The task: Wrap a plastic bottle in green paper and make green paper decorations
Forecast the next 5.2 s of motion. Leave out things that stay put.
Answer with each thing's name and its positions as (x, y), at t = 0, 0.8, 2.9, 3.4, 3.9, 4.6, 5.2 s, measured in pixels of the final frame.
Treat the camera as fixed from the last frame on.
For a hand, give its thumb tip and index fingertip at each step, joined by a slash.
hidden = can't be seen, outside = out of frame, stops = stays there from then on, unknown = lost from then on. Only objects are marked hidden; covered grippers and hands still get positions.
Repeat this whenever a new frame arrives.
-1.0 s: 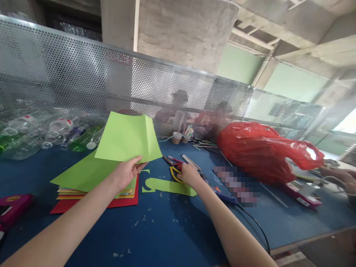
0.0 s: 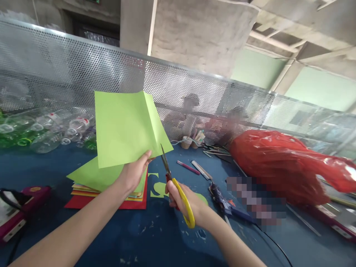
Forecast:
green paper sheet: (128, 129) (135, 131) (137, 132) (140, 134) (140, 134) (139, 133) (144, 133)
red and yellow scissors: (174, 187) (175, 186) (177, 187) (178, 185) stops
left hand: (150, 152)/(150, 151) (157, 157)/(157, 153) (161, 158)/(161, 160) (163, 160)/(165, 159) (164, 161)/(162, 158) (164, 158)/(162, 153) (165, 161)/(163, 153)
right hand: (166, 179)/(172, 196) (168, 178)/(167, 195) (171, 179)/(168, 197) (174, 178)/(167, 194) (174, 175)/(171, 192) stops

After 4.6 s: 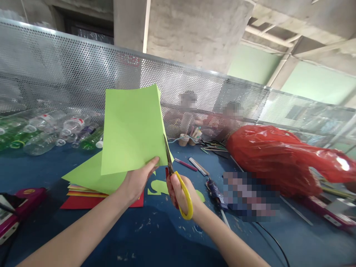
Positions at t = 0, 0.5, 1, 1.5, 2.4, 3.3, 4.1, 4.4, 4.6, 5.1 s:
green paper sheet: (133, 131) (139, 131) (143, 133) (144, 133) (146, 134) (153, 140) (154, 141) stops
red and yellow scissors: (174, 179) (174, 180) (178, 176) (179, 176) (178, 175) (183, 172) stops
left hand: (159, 156)/(158, 150) (160, 158)/(158, 151) (163, 162)/(161, 155) (164, 162)/(161, 154) (164, 164)/(163, 159) (169, 170)/(169, 164) (173, 171)/(171, 161) (172, 171)/(171, 161) (172, 171)/(171, 163) (172, 171)/(172, 165)
right hand: (168, 172)/(172, 189) (170, 172)/(166, 188) (172, 171)/(168, 184) (174, 169)/(173, 185) (173, 168)/(168, 186) (178, 163)/(171, 176) (180, 163)/(177, 180) (178, 163)/(178, 178) (179, 163)/(181, 179) (177, 163)/(175, 175)

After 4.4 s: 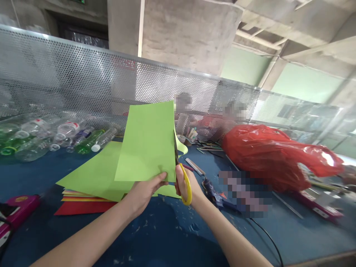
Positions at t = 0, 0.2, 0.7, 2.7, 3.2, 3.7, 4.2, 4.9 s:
green paper sheet: (148, 142) (148, 143) (148, 145) (133, 184) (129, 186) (129, 184) (129, 182) (128, 189)
red and yellow scissors: (179, 171) (179, 170) (178, 171) (168, 184) stops
left hand: (167, 172)/(166, 162) (167, 172)/(166, 163) (167, 172)/(168, 166) (138, 140)/(142, 138) (137, 140)/(140, 137) (138, 138)/(142, 136) (137, 137)/(140, 134) (138, 138)/(143, 136)
right hand: (173, 164)/(174, 179) (174, 164)/(176, 179) (172, 163)/(170, 176) (162, 181)/(170, 194) (160, 178)/(163, 196) (164, 180)/(170, 195) (164, 183)/(170, 196) (163, 186)/(172, 197)

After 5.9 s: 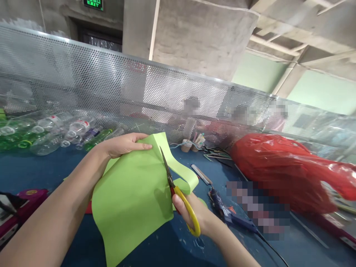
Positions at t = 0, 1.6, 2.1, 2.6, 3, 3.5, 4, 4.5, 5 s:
green paper sheet: (135, 196) (132, 199) (131, 202) (129, 199) (131, 204) (128, 206) stops
left hand: (152, 147)/(157, 140) (157, 140)/(161, 134) (155, 140)/(160, 136) (155, 149)/(162, 135) (158, 154)/(165, 141) (161, 146)/(169, 141) (162, 154)/(169, 142) stops
right hand: (171, 195)/(166, 193) (171, 192)/(163, 186) (172, 194)/(164, 186) (170, 194)/(165, 197) (169, 197)/(169, 198) (169, 199)/(164, 185) (168, 197)/(168, 183) (169, 198)/(165, 196) (170, 196)/(164, 194)

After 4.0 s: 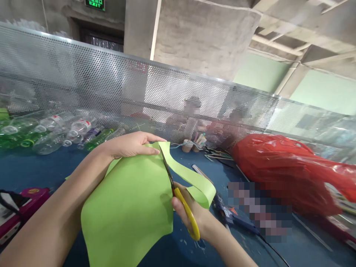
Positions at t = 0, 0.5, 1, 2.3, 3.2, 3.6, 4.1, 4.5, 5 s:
green paper sheet: (129, 208) (129, 208) (128, 208) (130, 209) (129, 209) (130, 212) (131, 214) stops
left hand: (163, 154)/(170, 142) (163, 153)/(170, 142) (163, 154)/(171, 143) (166, 155)/(173, 144) (165, 155)/(173, 144) (164, 155)/(173, 144) (166, 159)/(174, 151) (168, 159)/(175, 152) (166, 158)/(170, 156)
right hand: (169, 197)/(169, 183) (170, 199)/(166, 196) (170, 196)/(165, 194) (172, 193)/(168, 196) (171, 192)/(166, 194) (172, 195)/(176, 204) (173, 195)/(170, 203) (173, 193)/(173, 203) (173, 186)/(176, 202)

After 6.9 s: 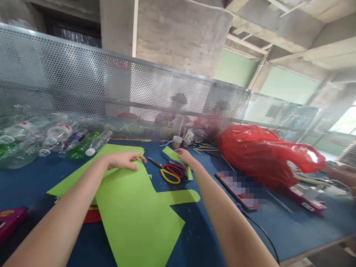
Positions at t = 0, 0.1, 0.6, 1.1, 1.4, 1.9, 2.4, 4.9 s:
green paper sheet: (136, 215) (140, 215) (144, 213) (150, 201) (160, 199) (161, 179) (172, 167) (177, 173)
green paper strip: (176, 157) (174, 157) (170, 160) (176, 166) (176, 166) (176, 166) (176, 166) hidden
clear plastic bottle with white cap: (100, 142) (100, 142) (100, 142) (100, 142) (100, 142) (101, 137) (125, 128) (164, 153)
left hand: (139, 170)/(147, 163) (140, 168)/(147, 162) (146, 161)/(149, 159) (146, 151)/(148, 153) (131, 147)/(132, 150) (97, 150)/(96, 145) (103, 133)/(107, 131) (168, 152)/(165, 150)
right hand: (173, 153)/(174, 152) (170, 153)/(170, 152) (166, 153)/(166, 151) (154, 179)/(153, 182) (165, 179)/(161, 179) (173, 166)/(168, 163) (185, 159)/(182, 154) (179, 159)/(168, 160)

